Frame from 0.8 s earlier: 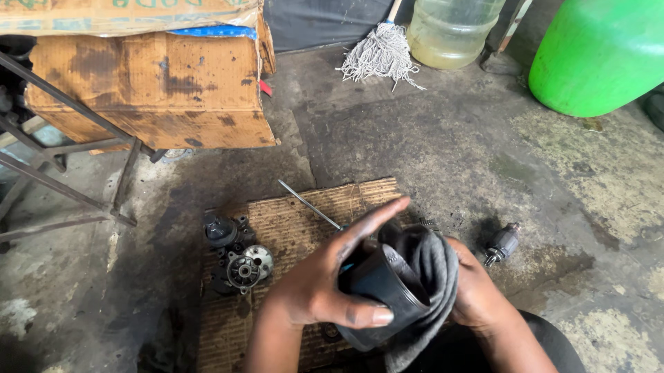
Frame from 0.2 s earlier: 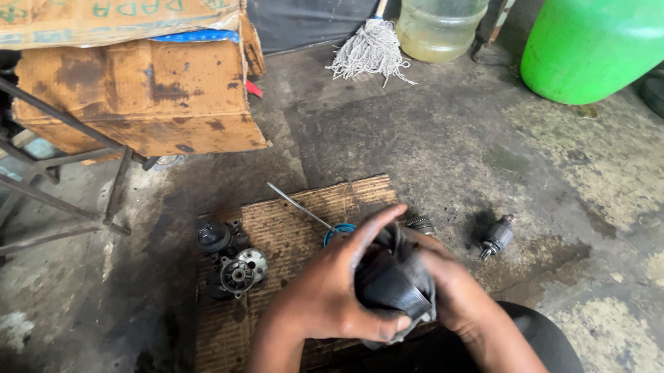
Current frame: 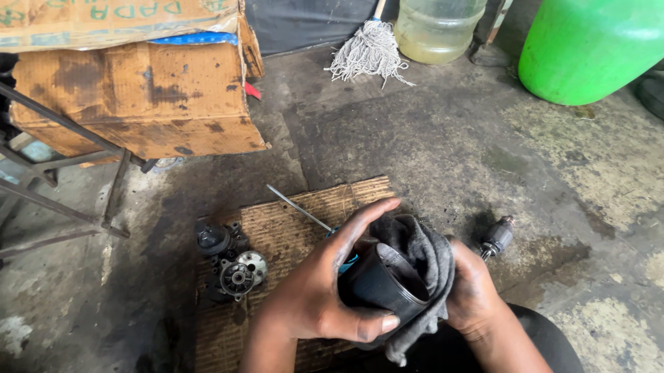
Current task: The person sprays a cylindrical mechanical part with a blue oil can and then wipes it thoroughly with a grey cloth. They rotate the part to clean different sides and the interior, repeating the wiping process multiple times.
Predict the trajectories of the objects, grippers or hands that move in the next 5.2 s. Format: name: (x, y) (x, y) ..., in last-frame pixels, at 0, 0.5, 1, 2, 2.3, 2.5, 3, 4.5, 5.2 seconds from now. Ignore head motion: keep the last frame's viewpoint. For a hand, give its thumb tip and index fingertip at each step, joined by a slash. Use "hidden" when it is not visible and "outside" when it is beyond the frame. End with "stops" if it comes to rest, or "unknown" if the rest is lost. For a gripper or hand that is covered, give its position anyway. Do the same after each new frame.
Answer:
black cylindrical metal housing: (383, 290) (384, 302) (381, 294) (389, 252) (375, 241) (357, 234) (346, 234) (327, 235) (340, 235)
grey cloth: (427, 271) (419, 324) (412, 323) (409, 289) (413, 262) (412, 263) (426, 216) (391, 295) (399, 236)
left hand: (382, 328)/(392, 203) (386, 332)/(407, 213) (383, 310)/(382, 212) (405, 270)/(362, 182) (366, 222)/(367, 212) (323, 212)/(344, 205) (337, 213)/(341, 206) (298, 213)/(312, 202) (327, 211)/(332, 210)
right hand: (435, 241)/(413, 244) (394, 260)/(382, 253) (392, 252)/(389, 250) (416, 235)/(405, 225) (424, 238)/(412, 232) (433, 234)/(420, 232) (419, 226)/(417, 228) (421, 276)/(392, 251) (388, 274)/(391, 236)

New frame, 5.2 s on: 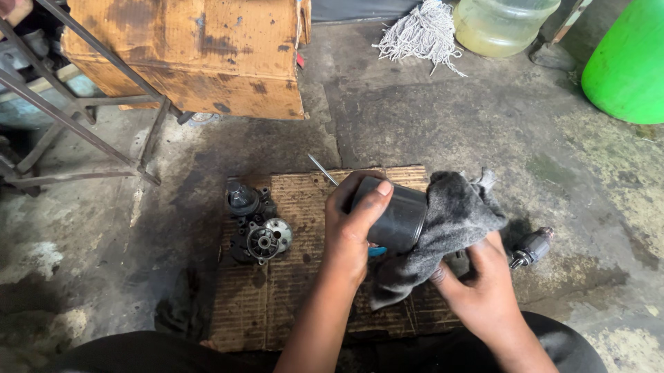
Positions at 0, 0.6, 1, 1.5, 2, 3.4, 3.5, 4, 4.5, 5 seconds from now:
black cylindrical metal housing: (392, 214) (415, 227) (429, 239) (416, 228) (396, 219) (377, 239) (368, 240) (387, 249) (371, 214) (335, 201)
grey cloth: (448, 226) (465, 245) (462, 256) (472, 212) (473, 241) (385, 332) (380, 333) (377, 291) (382, 320) (480, 221)
left hand: (385, 188)/(387, 188) (418, 207)/(409, 200) (444, 230)/(427, 216) (414, 212)/(407, 196) (385, 194)/(387, 189) (375, 220)/(374, 203) (369, 227)/(369, 212) (404, 231)/(376, 209) (357, 186)/(376, 182) (286, 173)/(326, 187)
right hand: (429, 263)/(440, 224) (460, 255)/(466, 213) (486, 221)/(452, 217) (499, 207)/(469, 205) (463, 218)/(474, 199) (406, 290)/(383, 256) (400, 295)/(378, 259) (397, 269)/(402, 260) (424, 274)/(405, 246) (489, 232)/(491, 209)

